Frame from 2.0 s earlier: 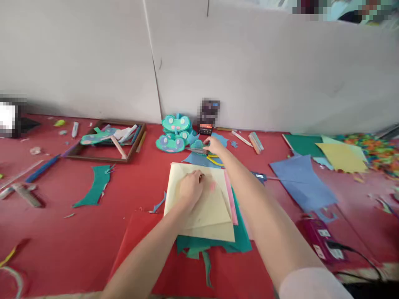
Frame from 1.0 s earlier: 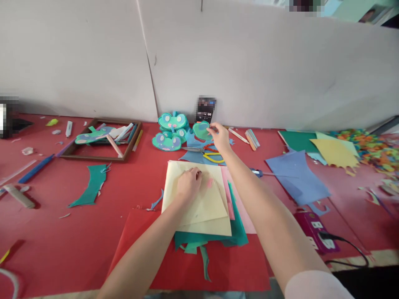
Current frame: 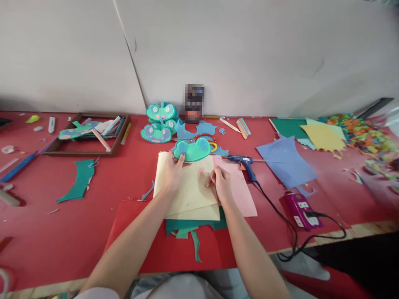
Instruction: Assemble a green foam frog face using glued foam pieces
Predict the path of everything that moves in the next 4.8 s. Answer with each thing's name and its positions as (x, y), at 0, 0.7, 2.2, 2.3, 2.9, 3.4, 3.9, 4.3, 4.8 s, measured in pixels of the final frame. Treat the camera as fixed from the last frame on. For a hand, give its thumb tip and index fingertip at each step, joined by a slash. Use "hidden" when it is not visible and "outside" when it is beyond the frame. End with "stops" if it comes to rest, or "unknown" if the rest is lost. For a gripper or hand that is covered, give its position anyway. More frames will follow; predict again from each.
green foam frog face with blue eyes: (192, 150) (201, 164) (200, 167) (188, 154) (188, 154) (201, 165) (201, 170) (199, 168) (202, 158)
pink foam mouth piece: (201, 172) (201, 172) (201, 172) (201, 172) (197, 173) (204, 170) (211, 166) (200, 171) (205, 166)
left hand: (184, 153)/(183, 152) (188, 157)/(190, 164) (187, 155)/(189, 161) (177, 150)/(182, 155) (176, 150)/(180, 153) (188, 155)/(189, 163) (194, 160)/(195, 164) (193, 158)/(194, 160) (197, 161)/(201, 158)
right hand: (213, 166)/(212, 178) (212, 164)/(211, 172) (217, 163)/(212, 171) (217, 162)/(210, 170) (196, 176)/(197, 169) (216, 165)/(212, 170) (220, 163)/(215, 168) (206, 169)/(206, 164) (210, 166)/(209, 166)

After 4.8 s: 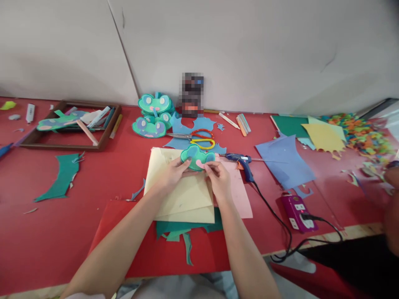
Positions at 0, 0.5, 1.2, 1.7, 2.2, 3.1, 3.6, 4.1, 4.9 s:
right hand: (206, 166)/(205, 165) (207, 166)/(204, 165) (204, 164)/(201, 168) (203, 165)/(201, 173) (202, 166)/(198, 170) (210, 163)/(205, 169) (208, 164)/(206, 171) (209, 164)/(206, 171) (201, 169)/(198, 162)

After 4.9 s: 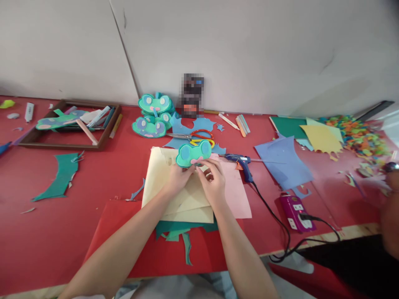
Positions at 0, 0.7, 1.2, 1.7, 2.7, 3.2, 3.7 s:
green foam frog face with blue eyes: (194, 154) (192, 161) (195, 151) (200, 153) (201, 154) (203, 155) (200, 159)
pink foam mouth piece: (197, 161) (203, 167) (211, 165) (202, 162) (202, 163) (202, 163) (201, 166)
left hand: (196, 164)/(196, 157) (197, 168)/(198, 175) (196, 162)/(200, 163) (192, 162)/(196, 167) (198, 162)/(200, 165) (200, 164)/(198, 169) (196, 162)/(190, 156)
right hand: (200, 169)/(198, 162) (205, 166)/(204, 164) (215, 163)/(213, 163) (206, 165)/(204, 166) (209, 164)/(207, 166) (212, 163)/(207, 167) (211, 164)/(208, 173)

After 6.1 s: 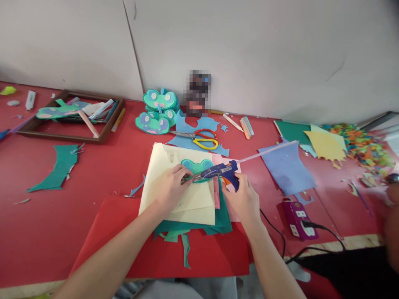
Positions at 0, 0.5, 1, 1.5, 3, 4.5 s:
blue hot glue gun: (226, 170) (225, 171) (228, 171) (232, 171) (241, 170) (227, 173)
right hand: (224, 182)/(233, 176) (227, 184)/(231, 176) (230, 183)/(232, 176) (237, 184)/(238, 176) (241, 183)/(247, 176) (232, 184)/(234, 176)

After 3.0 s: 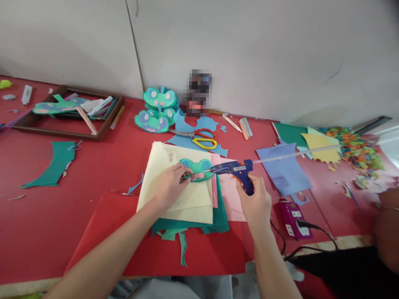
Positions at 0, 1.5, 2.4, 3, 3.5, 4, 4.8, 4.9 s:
blue hot glue gun: (239, 169) (225, 172) (234, 171) (237, 171) (234, 172) (229, 170) (265, 157) (266, 157)
right hand: (239, 182)/(245, 176) (230, 184)/(232, 176) (225, 184)/(238, 178) (225, 184)/(242, 178) (226, 184)/(240, 178) (222, 182)/(235, 177) (258, 163)/(266, 167) (258, 161)/(266, 165)

